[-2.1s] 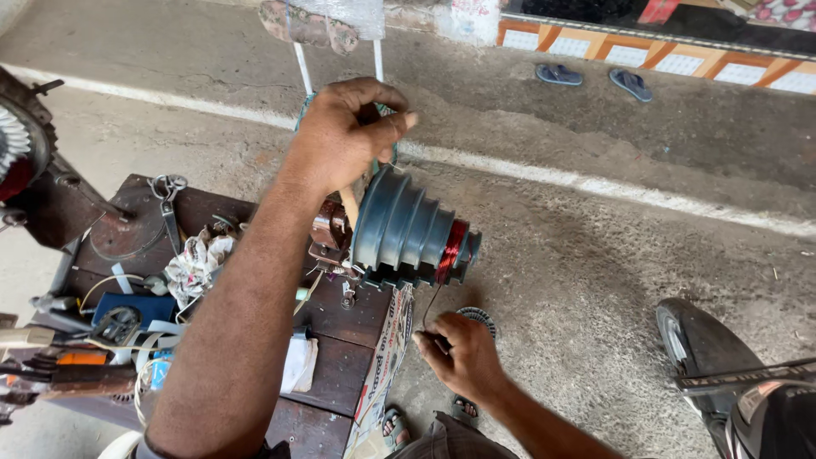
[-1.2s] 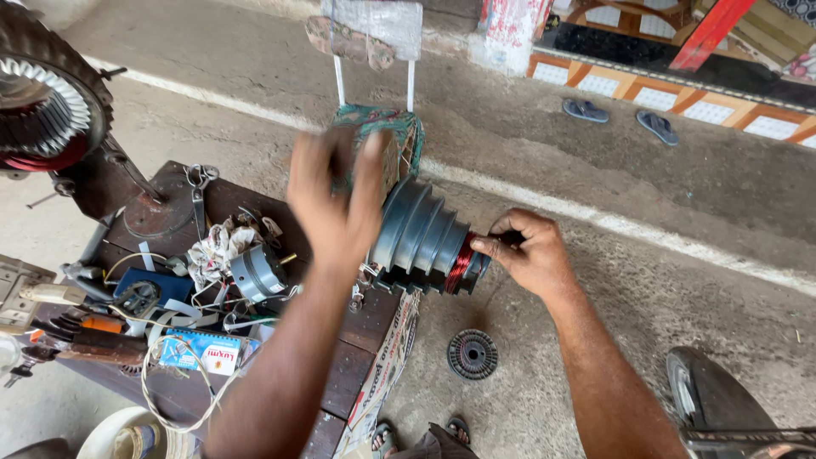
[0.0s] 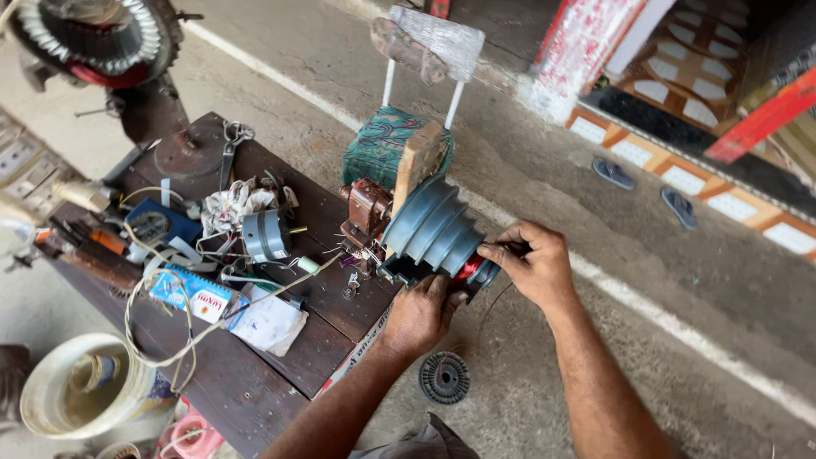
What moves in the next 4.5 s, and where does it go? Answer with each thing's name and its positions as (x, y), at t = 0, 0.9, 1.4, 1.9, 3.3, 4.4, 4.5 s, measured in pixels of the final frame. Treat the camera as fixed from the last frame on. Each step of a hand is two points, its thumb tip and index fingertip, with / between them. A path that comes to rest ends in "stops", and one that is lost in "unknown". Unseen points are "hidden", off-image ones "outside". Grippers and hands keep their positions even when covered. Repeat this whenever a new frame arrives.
small dark wire guide tube: (515, 247) (533, 251) hidden hidden (509, 256) (430, 341) (410, 354)
red enamelled copper wire: (471, 266) (485, 274) (490, 286) (488, 279) (484, 282) (480, 281) (474, 278)
left hand: (459, 293)/(447, 290) (466, 303)/(457, 297) (453, 303)/(461, 299) (452, 296)/(465, 291) (457, 155)/(463, 147) (452, 151)/(459, 142) (451, 151)/(458, 141)
right hand: (483, 250)/(501, 246) (504, 246)/(512, 249) (472, 298)/(471, 291) (469, 294)/(465, 301) (493, 246)/(495, 251) (418, 319)/(416, 342) (399, 335)/(407, 352)

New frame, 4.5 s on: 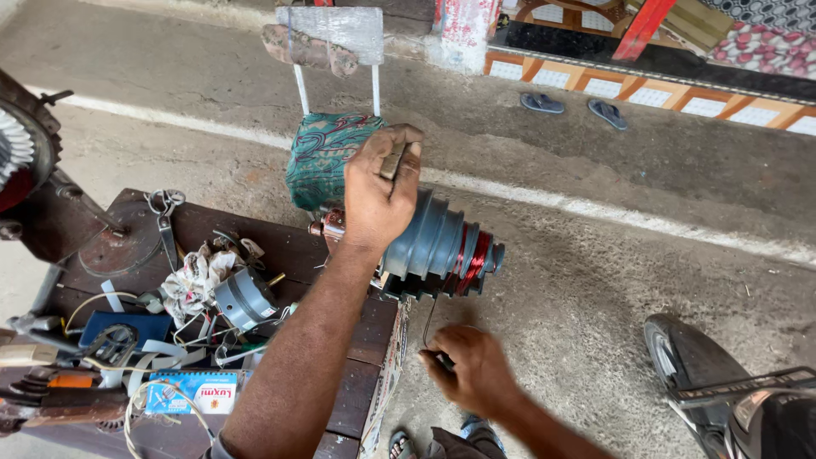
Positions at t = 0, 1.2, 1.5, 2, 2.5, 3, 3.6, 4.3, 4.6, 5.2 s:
small dark wire guide tube: (441, 360) (455, 321) (493, 237) (454, 350) (482, 269) (511, 186) (520, 196) (505, 212) (461, 311) (460, 316)
right hand: (423, 346)/(437, 359) (439, 311)/(443, 324) (482, 249)/(503, 242) (432, 338)/(440, 351) (462, 273)/(457, 270) (487, 194)/(495, 195) (494, 209)/(510, 208) (485, 224)/(497, 221) (444, 299)/(447, 312) (460, 265)/(466, 251)

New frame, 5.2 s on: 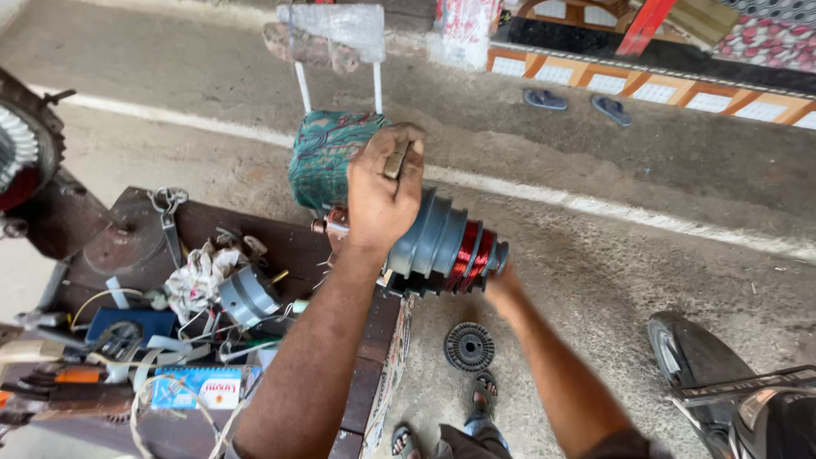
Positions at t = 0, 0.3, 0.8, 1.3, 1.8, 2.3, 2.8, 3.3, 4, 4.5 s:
small dark wire guide tube: (461, 314) (460, 317) (459, 321) (478, 268) (502, 203) (455, 344) (458, 315) (492, 224) (497, 205) (457, 353)
right hand: (460, 262)/(467, 248) (448, 325)/(462, 321) (447, 314)/(443, 328) (476, 230)/(468, 232) (480, 214)/(499, 212) (442, 331)/(456, 334) (443, 305)/(443, 324) (469, 226)/(471, 219) (474, 211)/(478, 211) (437, 341)/(448, 352)

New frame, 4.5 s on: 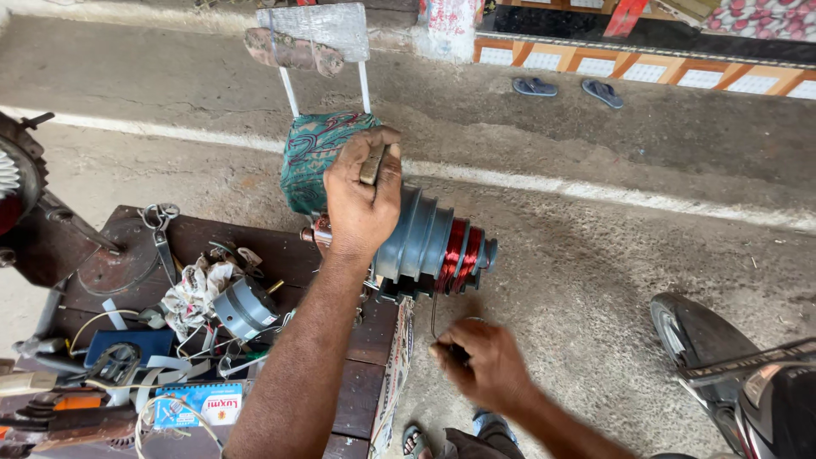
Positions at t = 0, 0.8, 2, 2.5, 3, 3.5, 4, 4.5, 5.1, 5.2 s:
small dark wire guide tube: (455, 353) (453, 353) (460, 300) (489, 202) (466, 277) (441, 355) (466, 268) (492, 175) stops
right hand: (435, 343)/(446, 353) (431, 345)/(450, 354) (446, 297)/(453, 296) (467, 205)/(472, 203) (450, 291)/(465, 288) (428, 336)/(433, 352) (452, 251)/(452, 259) (465, 203)/(473, 196) (455, 258)/(467, 251) (462, 203)/(472, 201)

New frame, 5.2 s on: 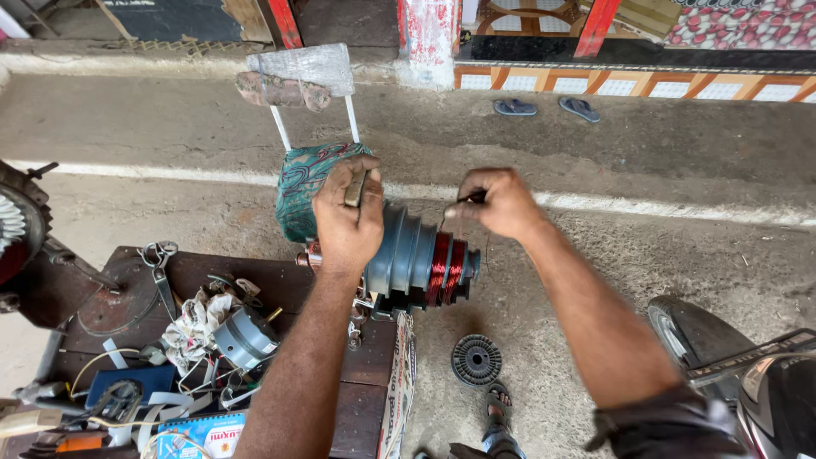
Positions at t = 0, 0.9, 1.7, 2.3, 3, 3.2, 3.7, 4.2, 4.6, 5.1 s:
small dark wire guide tube: (473, 198) hidden (455, 329) (456, 321) (457, 311) (443, 363) (455, 297) (467, 225) (446, 348) (447, 348)
right hand: (449, 223)/(458, 220) (448, 277)/(445, 279) (438, 327)/(442, 340) (444, 288)/(449, 286) (445, 286)/(442, 292) (424, 358)/(430, 366) (449, 265)/(453, 265) (452, 242)/(456, 237) (424, 333)/(431, 344) (453, 246)/(453, 250)

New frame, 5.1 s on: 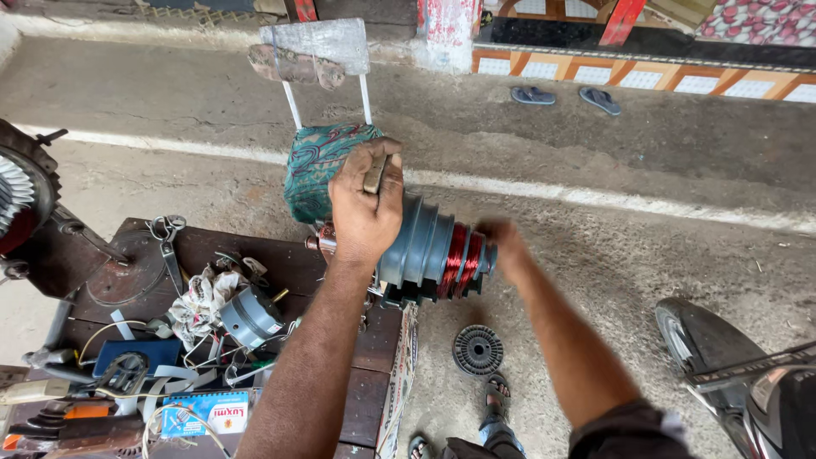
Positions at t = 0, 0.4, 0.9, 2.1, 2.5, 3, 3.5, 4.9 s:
small dark wire guide tube: (455, 339) (457, 340) (456, 320) (485, 197) (449, 355) hidden hidden (436, 361)
right hand: (466, 236)/(466, 240) (443, 329)/(450, 328) (450, 293)/(449, 301) (461, 215)/(472, 213) (432, 340)/(439, 354) (473, 244)/(463, 248) (463, 287)/(469, 282) (419, 340)/(433, 343)

